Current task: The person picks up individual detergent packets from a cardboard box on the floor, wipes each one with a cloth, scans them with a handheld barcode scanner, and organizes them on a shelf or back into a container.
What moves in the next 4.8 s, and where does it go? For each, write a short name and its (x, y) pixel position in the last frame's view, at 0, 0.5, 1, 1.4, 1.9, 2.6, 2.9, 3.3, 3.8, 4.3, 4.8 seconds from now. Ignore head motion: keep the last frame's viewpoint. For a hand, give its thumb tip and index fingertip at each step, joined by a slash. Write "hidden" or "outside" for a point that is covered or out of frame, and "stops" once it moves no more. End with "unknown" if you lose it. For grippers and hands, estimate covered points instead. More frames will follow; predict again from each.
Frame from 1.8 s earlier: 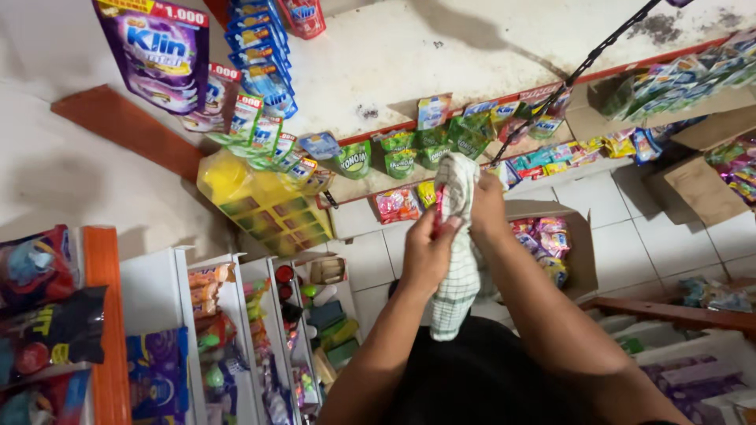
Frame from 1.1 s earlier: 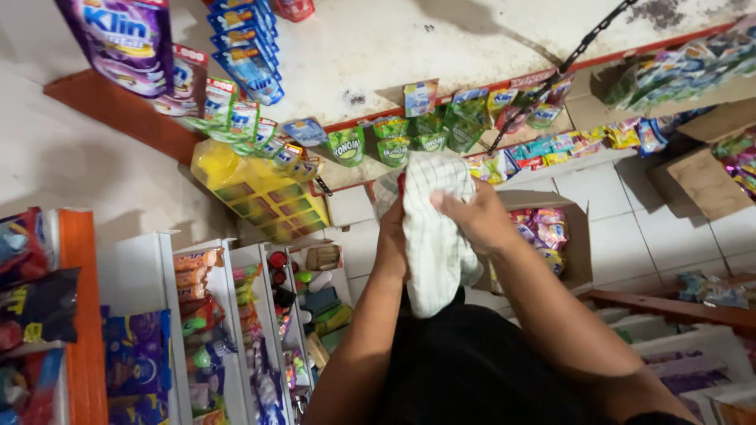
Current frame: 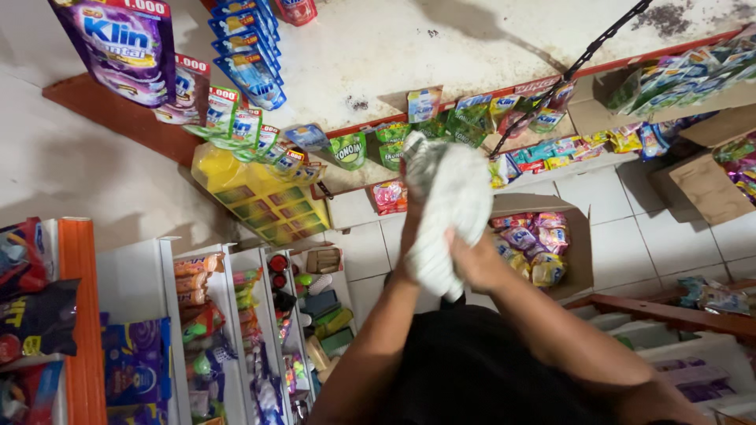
white green-checked cloth: (449, 213) (413, 234) (430, 221) (439, 233) (431, 223) (462, 215) (446, 255) (451, 213) (461, 229) (453, 245) (430, 256)
red Klin detergent pouch: hidden hidden hidden hidden (378, 185) (421, 184) (352, 184) (387, 185) (438, 186) (437, 202) (403, 204)
left hand: (457, 205)/(440, 165) (415, 195)/(426, 164) (416, 200)/(432, 168) (423, 209)/(437, 169) (390, 207)/(406, 168) (417, 196)/(432, 191) (324, 193)/(342, 167) (406, 214)/(432, 190) (425, 233)/(437, 186) (438, 214)/(403, 176) (399, 209)/(406, 206)
right hand: (444, 228)/(436, 202) (404, 263)/(398, 227) (424, 233)/(418, 213) (427, 236)/(418, 213) (417, 288)/(405, 263) (450, 220)/(447, 203) (460, 229)/(455, 214) (425, 233)/(420, 204) (449, 215)/(446, 195) (451, 232)/(443, 212) (417, 249)/(417, 222)

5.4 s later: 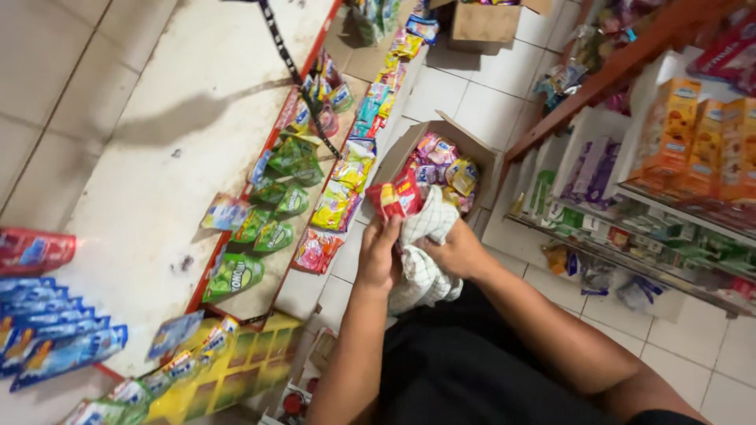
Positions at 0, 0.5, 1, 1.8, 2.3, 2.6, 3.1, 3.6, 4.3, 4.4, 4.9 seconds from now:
white green-checked cloth: (425, 250) (460, 145) (508, 86) outside outside outside outside outside (354, 42) (340, 76) (289, 162)
red Klin detergent pouch: (397, 198) (416, 125) (460, 56) outside outside outside outside outside (357, 96) (351, 125) (274, 216)
black handheld barcode scanner: hidden hidden hidden hidden outside outside outside outside (422, 24) (407, 58) (336, 210)
left hand: (395, 217)/(402, 200) (400, 104)/(406, 94) (421, 26)/(433, 22) outside outside outside outside outside (309, 85)/(334, 83) (297, 105)/(326, 120) (271, 222)/(279, 201)
right hand: (414, 242)/(406, 222) (453, 155)/(445, 143) (515, 87)/(510, 76) outside outside outside outside outside (408, 103)/(405, 85) (388, 130)/(390, 109) (353, 239)/(338, 220)

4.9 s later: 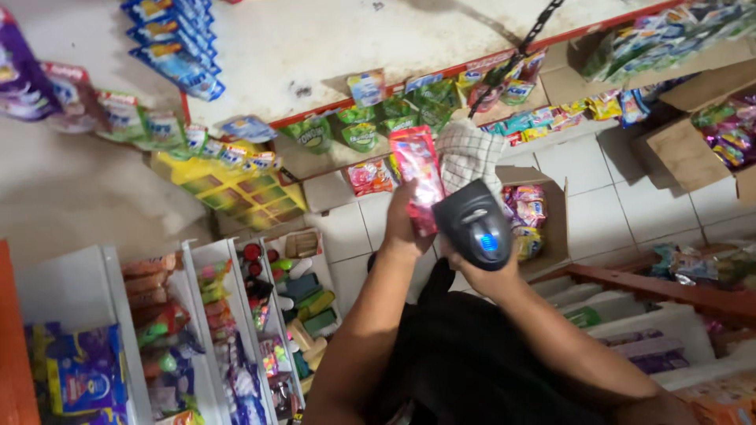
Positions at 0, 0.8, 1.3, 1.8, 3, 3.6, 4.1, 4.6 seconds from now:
white green-checked cloth: (470, 156) (427, 133) (417, 127) (411, 133) (390, 158) (357, 166) (332, 173) (327, 142)
red Klin detergent pouch: (419, 177) (372, 154) (364, 152) (358, 154) (363, 172) (392, 150) (348, 68) outside
black handheld barcode scanner: (475, 228) (473, 248) (465, 248) (466, 244) outside (484, 56) stops
left hand: (415, 180)/(431, 170) (333, 174)/(360, 119) (323, 173)/(353, 116) (318, 173)/(343, 115) (340, 179)/(350, 144) (360, 178)/(347, 145) (306, 158)/(305, 148) (298, 127)/(302, 121)
right hand: (454, 251)/(458, 228) (449, 285)/(449, 262) (443, 288)/(444, 273) (439, 285)/(436, 262) (444, 17)/outside (373, 134)/(369, 133) (315, 35)/(317, 42) outside

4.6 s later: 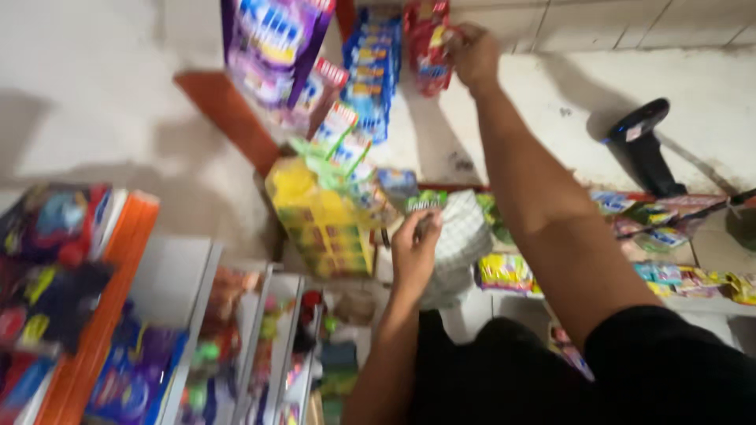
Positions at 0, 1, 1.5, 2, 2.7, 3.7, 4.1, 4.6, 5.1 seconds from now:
white green-checked cloth: (456, 242) (449, 234) (541, 305) outside outside outside outside (651, 424) (543, 389)
red Klin detergent pouch: (430, 50) (410, 46) (404, 138) stops
left hand: (437, 222)/(437, 216) (430, 211)/(431, 207) (546, 280)/(544, 256) outside outside outside outside outside (552, 413)/(544, 412)
right hand: (446, 36)/(444, 41) (419, 18)/outside (558, 305)/(561, 284) outside outside outside outside outside outside/(575, 420)

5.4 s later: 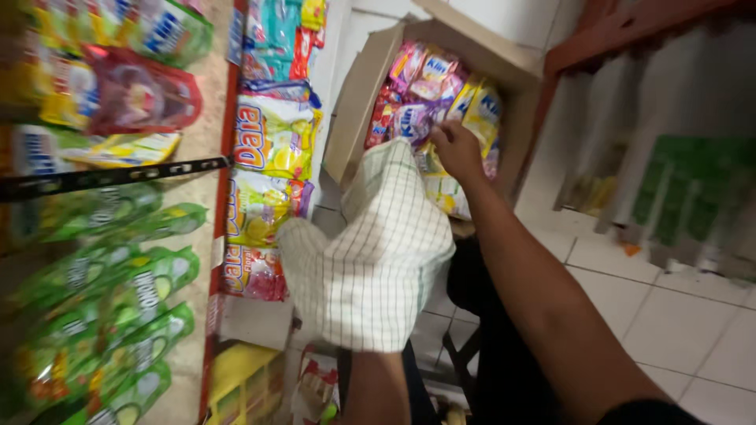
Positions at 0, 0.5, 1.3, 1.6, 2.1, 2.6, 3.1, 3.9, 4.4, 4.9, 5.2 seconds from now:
white green-checked cloth: (369, 254) (389, 250) (439, 374) outside outside outside outside outside outside hidden outside
left hand: (393, 243)/(397, 237) (382, 227)/(386, 225) (481, 359)/(486, 333) outside outside outside outside outside outside unknown
right hand: (432, 131)/(433, 130) (395, 136)/(396, 126) outside/(556, 418) outside outside outside outside outside outside unknown

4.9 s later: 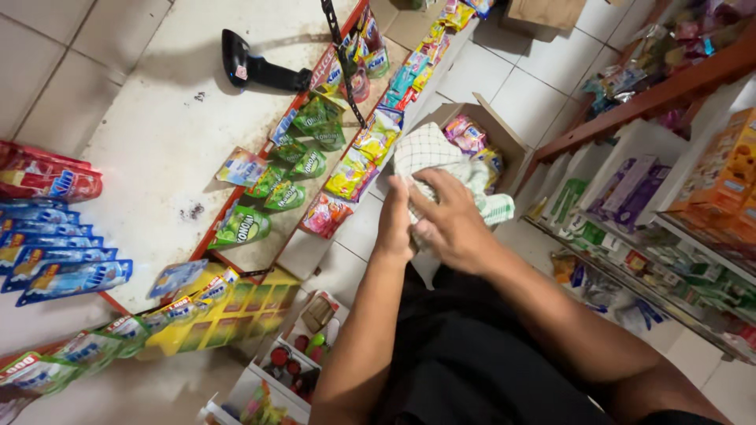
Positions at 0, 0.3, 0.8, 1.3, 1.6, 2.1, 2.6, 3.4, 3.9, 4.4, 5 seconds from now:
white green-checked cloth: (439, 171) (426, 189) (436, 218) (442, 237) (441, 237) (463, 230) (463, 178) (396, 195) (395, 198) (426, 214) (429, 192)
red Klin detergent pouch: hidden hidden hidden (414, 213) (413, 226) (431, 237) (389, 214) (375, 163) (359, 154) (391, 188) (406, 144)
left hand: (396, 175)/(429, 161) (409, 177)/(421, 178) (418, 176)/(429, 164) (387, 175)/(416, 185) (399, 184)/(403, 189) (434, 229)/(427, 200) (378, 201)/(396, 185) (356, 180)/(389, 155) (337, 166)/(359, 138) (364, 162)/(388, 153) (365, 152)/(417, 122)
right hand: (422, 219)/(412, 186) (422, 195)/(435, 157) (431, 165)/(436, 166) (428, 191)/(419, 184) (430, 184)/(425, 191) (441, 176)/(428, 192) (483, 144)/(473, 138) (373, 214)/(375, 169) (371, 256)/(370, 211) (437, 201)/(424, 192) (403, 245)/(409, 197)

